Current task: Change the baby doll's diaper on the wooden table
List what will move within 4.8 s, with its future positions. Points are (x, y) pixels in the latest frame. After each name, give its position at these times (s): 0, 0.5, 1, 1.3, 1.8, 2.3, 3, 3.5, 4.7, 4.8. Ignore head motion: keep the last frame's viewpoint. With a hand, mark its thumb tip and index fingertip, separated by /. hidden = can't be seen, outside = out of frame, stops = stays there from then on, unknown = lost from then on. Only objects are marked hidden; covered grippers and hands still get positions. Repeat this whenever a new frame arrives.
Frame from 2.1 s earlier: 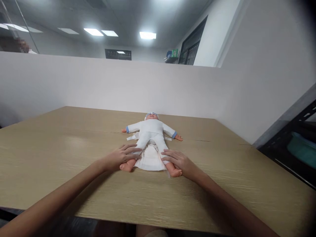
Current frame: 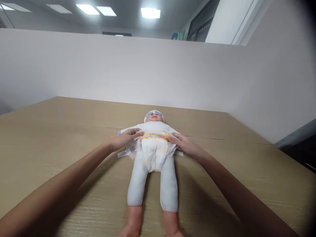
left hand: (146, 132)/(143, 139) (159, 131)/(158, 131) (173, 152)/(170, 139) (174, 154)/(170, 139) (172, 152)/(170, 138) (132, 143)/(135, 139) (129, 139)/(118, 146) (143, 129)/(142, 132) (151, 162)/(140, 159) (152, 160)/(141, 160)
right hand: (168, 137)/(166, 136) (178, 152)/(181, 152) (180, 149)/(185, 157) (173, 140)/(177, 146) (172, 149)/(165, 140) (170, 151)/(164, 139) (138, 145)/(139, 141) (145, 133)/(142, 127) (158, 168)/(160, 167) (157, 164)/(161, 168)

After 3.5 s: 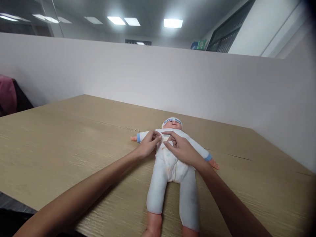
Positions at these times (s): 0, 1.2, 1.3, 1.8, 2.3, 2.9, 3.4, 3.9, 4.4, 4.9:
left hand: (163, 136)/(161, 138) (170, 171)/(159, 166) (170, 169)/(159, 167) (168, 168)/(163, 167) (167, 167)/(156, 155) (169, 167)/(164, 164) (168, 163)/(164, 162) (166, 158)/(165, 159) (166, 156)/(163, 162) (170, 162)/(166, 164)
right hand: (165, 140)/(162, 134) (177, 178)/(179, 178) (175, 174)/(180, 179) (174, 178)/(174, 174) (178, 170)/(185, 166) (177, 173)/(181, 177) (178, 168)/(178, 171) (180, 167)/(180, 171) (181, 167)/(182, 171) (177, 166)/(177, 171)

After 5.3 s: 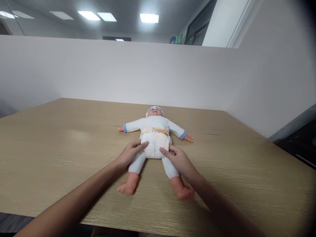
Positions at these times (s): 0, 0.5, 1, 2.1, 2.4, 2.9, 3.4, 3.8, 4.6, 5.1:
left hand: (150, 142)/(152, 146) (153, 148)/(151, 147) (152, 147)/(152, 147) (155, 159)/(153, 145) (153, 156)/(152, 148) (154, 160)/(153, 145) (152, 157)/(152, 146) (149, 148)/(152, 144) (134, 145)/(137, 143) (138, 128)/(136, 122)
right hand: (159, 147)/(158, 149) (161, 145)/(159, 149) (157, 153)/(159, 152) (156, 153)/(156, 149) (156, 155)/(157, 148) (156, 155)/(157, 154) (156, 155)/(156, 149) (160, 150)/(161, 150) (179, 156)/(177, 151) (171, 130)/(172, 121)

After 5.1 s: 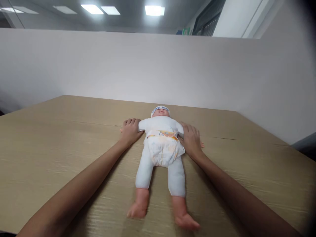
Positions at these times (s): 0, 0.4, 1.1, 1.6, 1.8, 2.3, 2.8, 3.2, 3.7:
baby doll in white outfit: (161, 134) (163, 134) (163, 145) (175, 203) outside hidden outside hidden hidden
white diaper with orange print: (163, 149) (163, 149) (163, 149) (163, 149) (163, 149) (163, 149) (163, 149) outside outside
left hand: (143, 129)/(140, 123) (144, 129)/(140, 126) (143, 138)/(138, 135) (138, 188)/(132, 181) outside unknown
right hand: (179, 133)/(180, 123) (178, 133)/(178, 128) (182, 139)/(181, 136) (198, 179)/(189, 167) outside/(194, 214) outside outside outside outside

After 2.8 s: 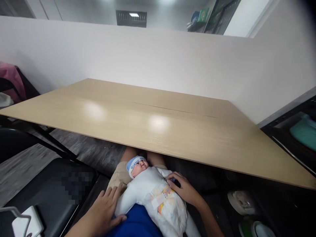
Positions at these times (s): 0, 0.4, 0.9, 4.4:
baby doll in white outfit: (154, 194) (153, 190) (155, 190) (144, 186)
white diaper with orange print: (168, 209) (170, 206) (171, 208) (161, 163)
left hand: (126, 212)/(126, 187) (170, 208)/(174, 193) (164, 201)/(164, 196) (179, 208)/(177, 204)
right hand: (169, 181)/(166, 182) (171, 182)/(169, 183) (165, 182)/(158, 176) (180, 163)/(179, 162)

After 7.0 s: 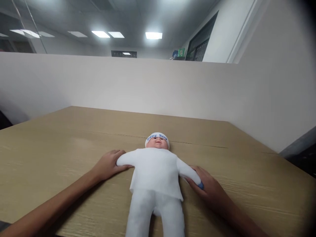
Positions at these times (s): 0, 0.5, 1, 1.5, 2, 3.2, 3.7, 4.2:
baby doll in white outfit: (156, 179) (159, 141) (159, 133) stops
left hand: (131, 165)/(126, 160) (141, 137)/(135, 132) (138, 133)/(135, 128) (130, 139)/(129, 131) outside unknown
right hand: (187, 176)/(185, 172) (181, 144)/(180, 137) (180, 138)/(180, 132) (185, 150)/(190, 140) outside unknown

